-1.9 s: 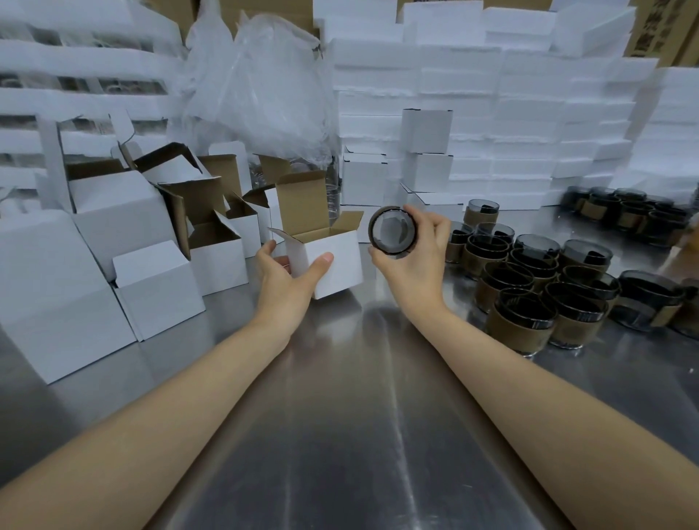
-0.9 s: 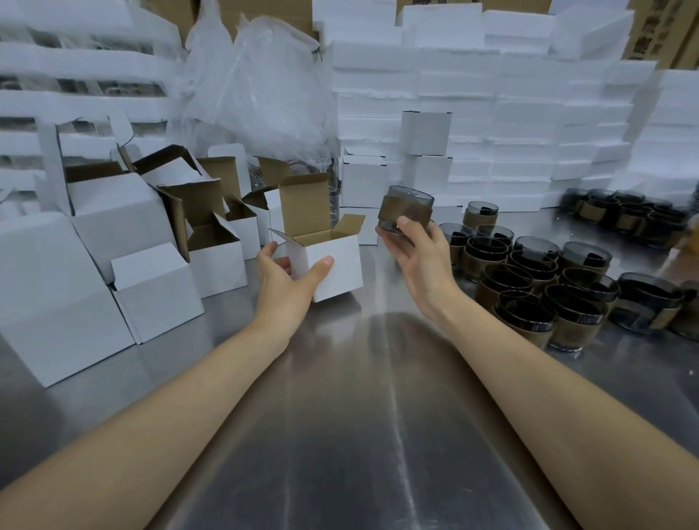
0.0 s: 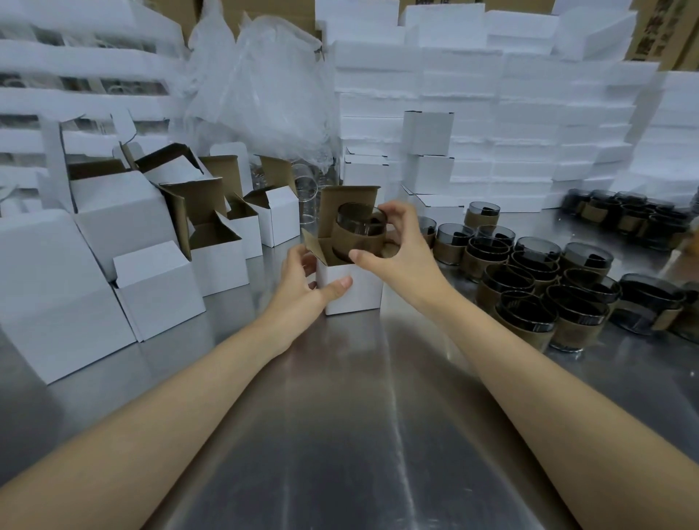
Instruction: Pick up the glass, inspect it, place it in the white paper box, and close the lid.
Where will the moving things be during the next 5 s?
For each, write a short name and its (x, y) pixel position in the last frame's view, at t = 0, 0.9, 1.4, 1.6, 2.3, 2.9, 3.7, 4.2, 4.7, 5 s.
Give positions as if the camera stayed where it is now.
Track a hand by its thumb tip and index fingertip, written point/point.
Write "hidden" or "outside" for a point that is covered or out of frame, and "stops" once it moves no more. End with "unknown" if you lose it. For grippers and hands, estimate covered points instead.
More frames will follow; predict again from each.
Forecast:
smoky glass with brown sleeve: (358, 232) (344, 255) hidden hidden hidden hidden hidden hidden hidden hidden
small white paper box: (351, 279) (347, 274) (347, 280) (348, 280) (346, 280) (342, 274) (360, 252) (425, 172) (402, 181) (398, 181)
left hand: (350, 271)/(318, 240) (345, 272)/(311, 235) (337, 257)/(344, 247) (332, 256)/(343, 250) (330, 243)/(328, 227) (324, 254)/(328, 231) (324, 294)/(345, 264) (316, 283)/(334, 266) (313, 286)/(334, 270) (313, 284)/(334, 273)
right hand: (349, 252)/(375, 208) (377, 233)/(387, 214) (366, 249)/(361, 237) (367, 248)/(374, 218) (351, 252)/(343, 243) (356, 254)/(346, 253) (345, 268)/(371, 239) (402, 178)/(434, 163) (386, 187)/(410, 166) (383, 186)/(408, 167)

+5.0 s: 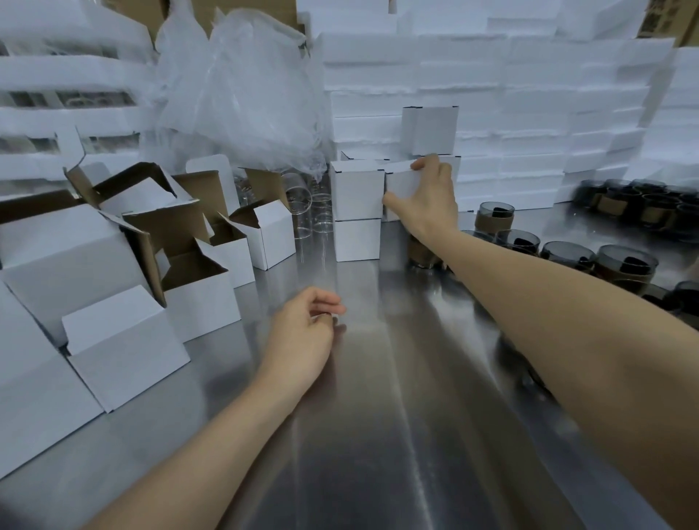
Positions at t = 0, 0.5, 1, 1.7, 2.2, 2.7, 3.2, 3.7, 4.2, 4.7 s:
small white paper box: (403, 187) (396, 201) (386, 213) (377, 232) (387, 230) (381, 232) (378, 236) (392, 231) (387, 228) (390, 224)
right hand: (387, 194)/(413, 170) (380, 205)/(407, 182) (387, 201)/(398, 185) (364, 218)/(386, 207) (383, 221)/(400, 202) (365, 226)/(385, 206) (367, 232)/(368, 208) (369, 212)/(396, 199) (403, 213)/(388, 204) (400, 217)/(402, 202)

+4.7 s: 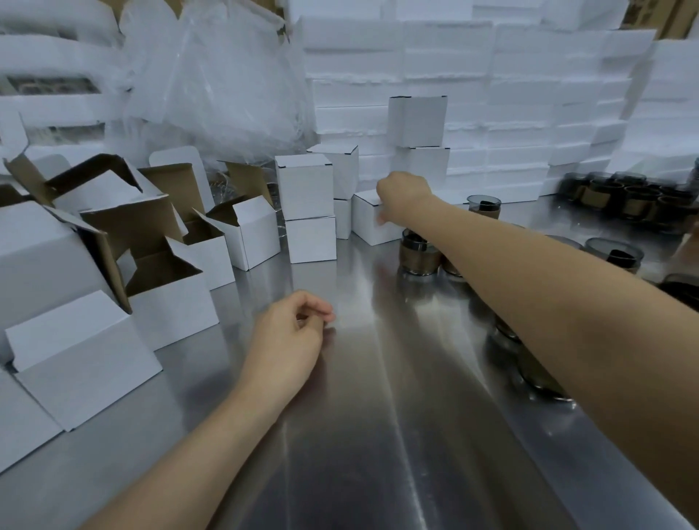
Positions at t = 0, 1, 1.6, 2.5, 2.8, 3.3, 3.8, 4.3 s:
small white paper box: (163, 282) (163, 282) (163, 282) (163, 282) (167, 283) (212, 260) (330, 267) (338, 292)
closed white paper box: (305, 188) (305, 188) (303, 186) (328, 184) (335, 184) stops
closed white paper box: (311, 239) (311, 239) (297, 231) (330, 231) (339, 238) stops
left hand: (306, 315)/(334, 312) (304, 316)/(331, 312) (307, 318)/(333, 310) (303, 310)/(316, 291) (257, 288)/(199, 242) (262, 277)/(262, 279) (330, 295)/(337, 273) (318, 283)/(284, 245)
right hand: (386, 212)/(388, 196) (342, 239)/(346, 226) (282, 232)/(347, 183) (319, 244)/(382, 218) (326, 285)/(339, 249) (329, 286)/(318, 274) (350, 256)/(342, 245) (388, 254)/(390, 230)

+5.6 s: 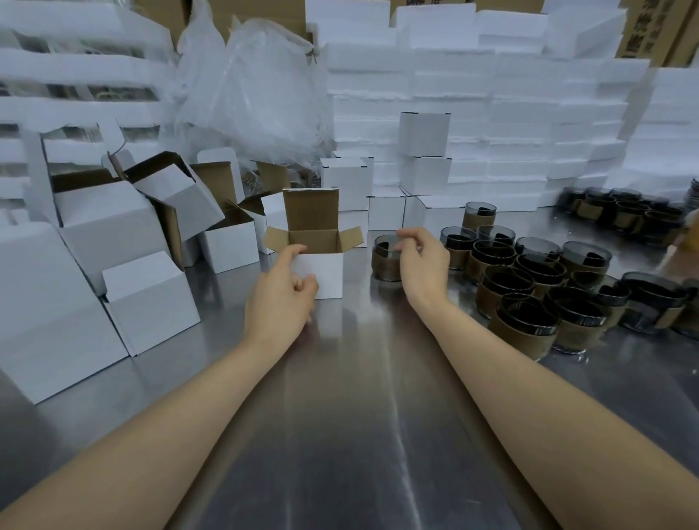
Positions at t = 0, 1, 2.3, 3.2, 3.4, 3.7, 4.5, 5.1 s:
smoky glass with brown sleeve: (389, 258) (373, 240) (375, 237) (389, 234) (402, 244) (397, 250) (389, 230) (389, 242)
left hand: (309, 272)/(305, 244) (308, 283)/(288, 226) (312, 285)/(293, 232) stops
right hand: (413, 240)/(398, 231) (365, 249)/(379, 226) (379, 233)/(365, 240) (401, 232)/(370, 241) (404, 233)/(373, 237) (410, 215)/(376, 229) (401, 220)/(369, 240) (392, 222)/(383, 229)

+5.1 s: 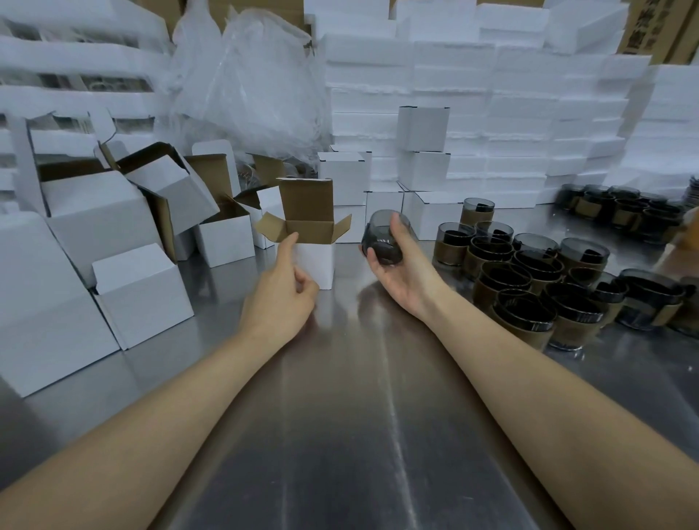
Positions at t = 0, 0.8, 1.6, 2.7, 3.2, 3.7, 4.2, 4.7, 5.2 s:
smoky glass with brown sleeve: (386, 237) (378, 226) (353, 199) (335, 250) (335, 250) hidden hidden hidden hidden
small white paper box: (309, 249) (308, 250) (328, 265) (334, 269) (340, 274) (343, 279) (337, 280) (335, 279) (332, 279)
left hand: (310, 279)/(294, 228) (285, 266)/(284, 241) (326, 262)/(317, 260) (333, 265)/(297, 212) (340, 268)/(317, 215) (329, 257)/(340, 247) (326, 258)/(310, 240) (339, 258)/(316, 219) (315, 243)/(328, 239)
right hand: (389, 216)/(380, 224) (346, 234)/(390, 208) (373, 217)/(363, 217) (385, 225)/(380, 207) (373, 220)/(350, 215) (349, 247)/(348, 212) (361, 234)/(339, 234) (340, 252)/(331, 240) (342, 246)/(324, 242)

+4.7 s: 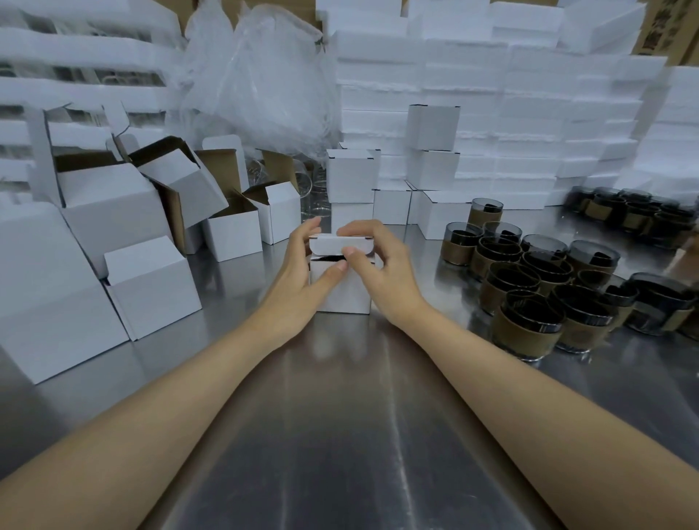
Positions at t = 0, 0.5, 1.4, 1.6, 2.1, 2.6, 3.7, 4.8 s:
small white paper box: (342, 275) (339, 276) (344, 264) (386, 250) (399, 230) (394, 217) (395, 170) (390, 169)
left hand: (347, 255)/(325, 216) (323, 240)/(336, 236) (326, 245)/(315, 224) (327, 249)/(321, 230) (321, 249)/(325, 238) (324, 255)/(341, 256) (323, 260)/(346, 266) (327, 262)/(350, 273)
right hand: (348, 249)/(339, 237) (350, 244)/(332, 239) (333, 254)/(342, 237) (378, 232)/(392, 218) (381, 245)/(426, 207) (372, 228)/(422, 189) (397, 196)/(404, 172) (376, 195)/(404, 157)

